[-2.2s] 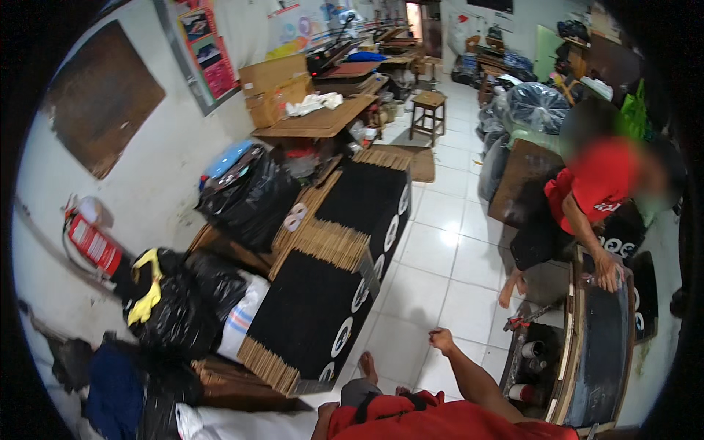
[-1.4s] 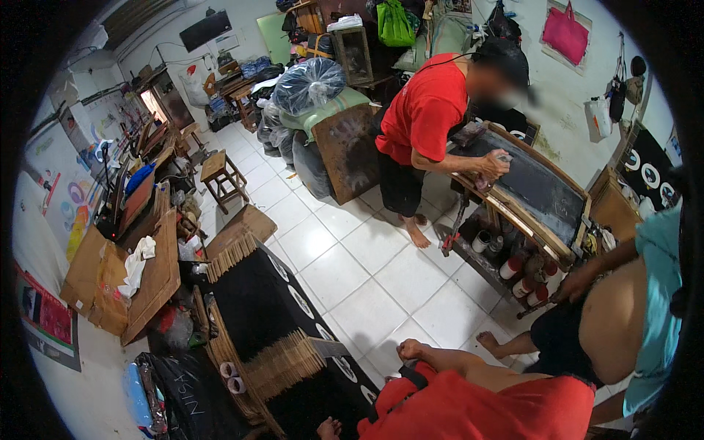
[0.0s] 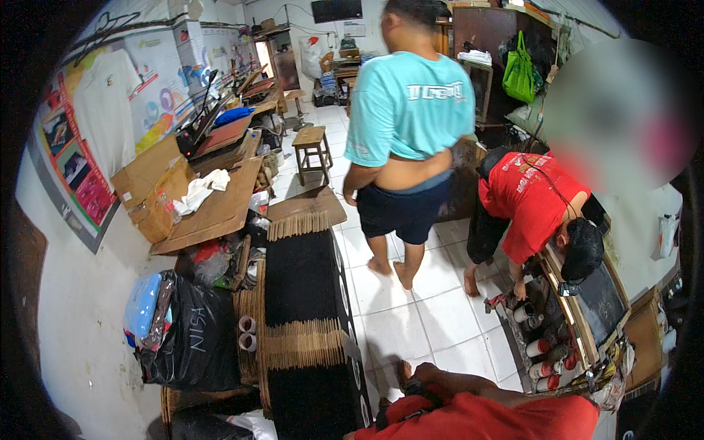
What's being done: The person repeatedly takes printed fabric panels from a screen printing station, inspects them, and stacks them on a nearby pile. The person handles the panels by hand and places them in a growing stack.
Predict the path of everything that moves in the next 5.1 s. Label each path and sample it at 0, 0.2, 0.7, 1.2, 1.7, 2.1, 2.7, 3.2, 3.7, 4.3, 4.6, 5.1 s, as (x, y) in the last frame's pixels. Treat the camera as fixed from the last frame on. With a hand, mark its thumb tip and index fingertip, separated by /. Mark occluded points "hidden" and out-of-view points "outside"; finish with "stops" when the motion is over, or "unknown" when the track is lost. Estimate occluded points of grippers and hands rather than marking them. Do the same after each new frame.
left hand: (344, 405)/(350, 409) (348, 394)/(353, 398) (363, 353)/(367, 357) (378, 335)/(379, 340) (363, 274)/(361, 275) (413, 262)/(411, 263) (397, 305)/(393, 302) (419, 313)/(414, 311) (446, 297)/(441, 293) (457, 291)/(456, 291) (449, 287)/(447, 287) (421, 273)/(418, 271)
right hand: (416, 380)/(417, 378) (426, 375)/(426, 374) (436, 347)/(435, 345) (459, 370)/(462, 370) (452, 325)/(451, 326) (412, 377)/(413, 382) (406, 394)/(403, 394) (407, 397)/(407, 398) (432, 373)/(434, 371) (402, 356)/(400, 355) (377, 329)/(373, 332) (382, 346)/(386, 344)

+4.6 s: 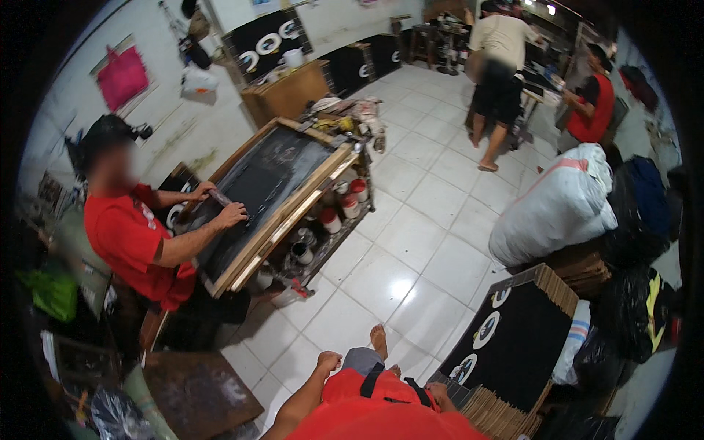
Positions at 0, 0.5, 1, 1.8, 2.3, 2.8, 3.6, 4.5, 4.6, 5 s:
left hand: (341, 356)/(341, 358) (334, 388)/(332, 391) (324, 363)/(326, 366) (324, 368)/(326, 372) (331, 372)/(333, 375) (335, 375)/(336, 378) (335, 371)/(335, 374) (333, 372)/(333, 374) (334, 374)/(333, 377) (335, 377)/(334, 380)
right hand: (422, 388)/(425, 389) (437, 373)/(433, 372) (421, 361)/(416, 360) (415, 362)/(414, 362) (420, 362)/(419, 359) stops

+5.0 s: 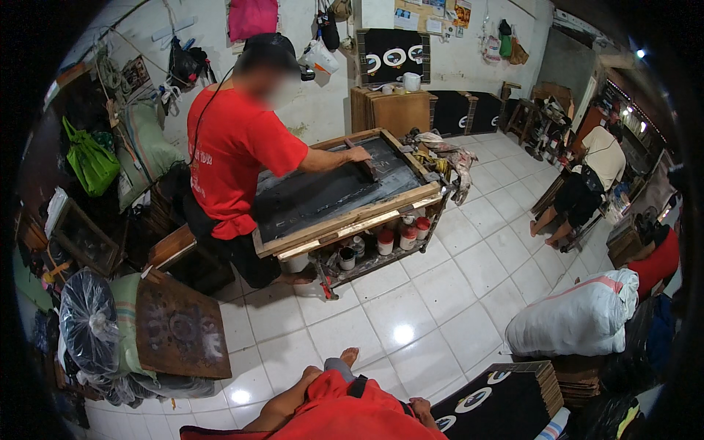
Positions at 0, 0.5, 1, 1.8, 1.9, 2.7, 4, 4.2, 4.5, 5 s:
board with black cat-print fabric: hidden hidden hidden hidden hidden (353, 229) (349, 195) (354, 183) (360, 169) (378, 184)
left hand: (326, 380)/(323, 382) (328, 382)/(325, 384) (328, 381)/(324, 383) (313, 391)/(308, 392) (314, 390)/(310, 391) (291, 309)/(293, 312) (268, 167)/(266, 164) (293, 133)/(293, 130) (319, 93)/(325, 90) (365, 78)/(372, 81)
right hand: (411, 402)/(409, 400) (413, 399)/(409, 399) (414, 401)/(409, 399) (411, 402)/(406, 401) (410, 402)/(406, 401) (404, 398)/(400, 399) (359, 220)/(366, 217) (320, 207)/(332, 206) (267, 217)/(280, 210) (246, 250)/(258, 244)

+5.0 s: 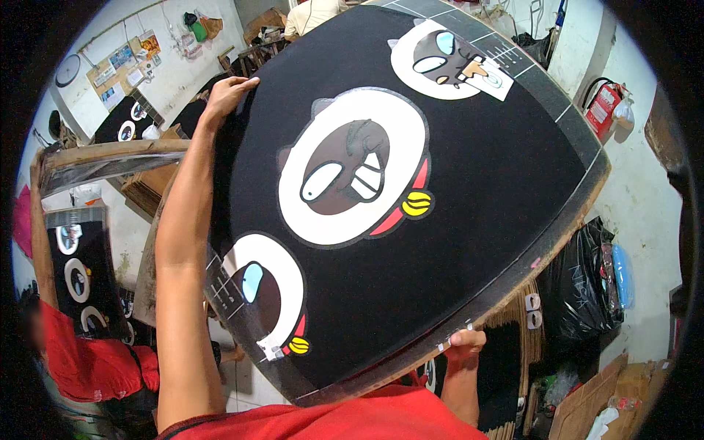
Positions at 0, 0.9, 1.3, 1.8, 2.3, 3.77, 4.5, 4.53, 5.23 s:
board with black cat-print fabric: (368, 187) (379, 183) (393, 184) (420, 171) (394, 227) (383, 366) (371, 356) (373, 356) (384, 358)
left hand: (257, 80)/(251, 84) (277, 60)/(272, 60) (305, 37)/(294, 43) (318, 15)/(316, 26) (379, 176)/(361, 141) (361, 373)/(367, 367) (364, 369)/(373, 366) (364, 369)/(373, 366) (371, 366)/(381, 357)
right hand: (453, 339)/(451, 323) (437, 350)/(438, 318) (427, 359)/(433, 326) (388, 337)/(389, 323) (416, 271)/(438, 241) (372, 390)/(374, 385) (389, 409)/(391, 407) (393, 408)/(396, 406) (374, 383)/(380, 379)

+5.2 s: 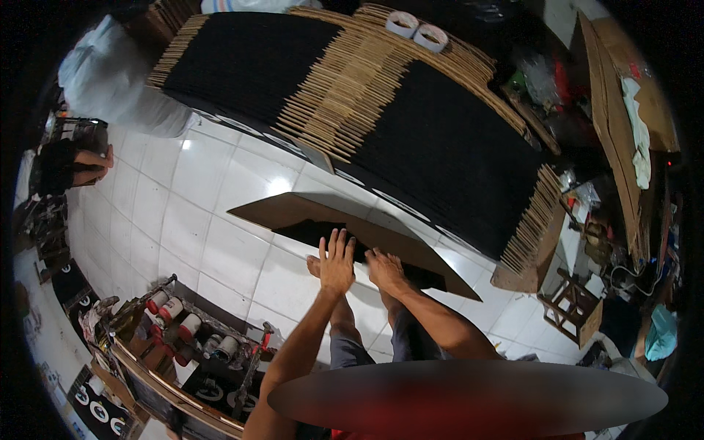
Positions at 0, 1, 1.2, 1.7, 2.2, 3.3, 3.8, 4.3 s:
board with black cat-print fabric: (354, 236) (394, 205) (393, 207) (393, 203) (390, 201) (355, 218) hidden hidden
left hand: (351, 260)/(350, 242) (328, 326)/(312, 313) (325, 329)/(309, 316) (323, 330)/(308, 318) (327, 332)/(310, 321) (268, 336)/(258, 330) (268, 326)/(268, 329) (287, 315)/(291, 316)
right hand: (372, 267)/(373, 256) (427, 232)/(426, 224) (431, 235)/(431, 227) (429, 227)/(432, 223) (429, 222)/(434, 222) (351, 253)/(358, 245) (325, 180)/(332, 178) (232, 161)/(234, 163)

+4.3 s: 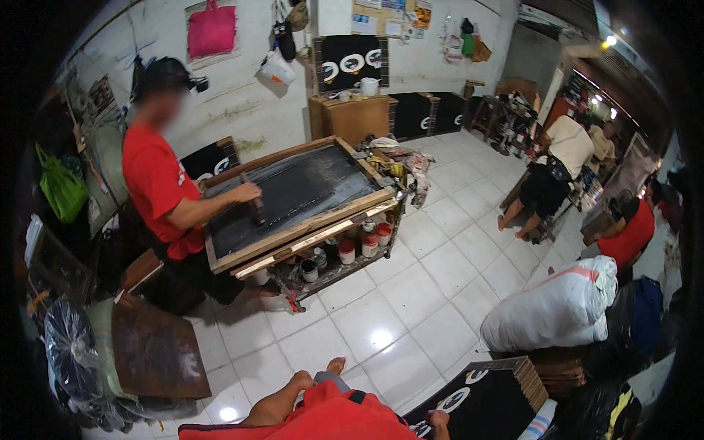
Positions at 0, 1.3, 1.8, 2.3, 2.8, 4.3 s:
board with black cat-print fabric: hidden hidden hidden (306, 231) (291, 201) (469, 319)
left hand: (314, 383)/(310, 380) (310, 380)/(307, 383) (309, 380)/(305, 381) (239, 291)/(238, 292) (224, 258)/(221, 264) (546, 124)/(501, 119)
right hand: (429, 412)/(427, 413) (408, 400)/(408, 402) (409, 401)/(408, 403) (384, 363)/(382, 367) (312, 215)/(308, 214) outside

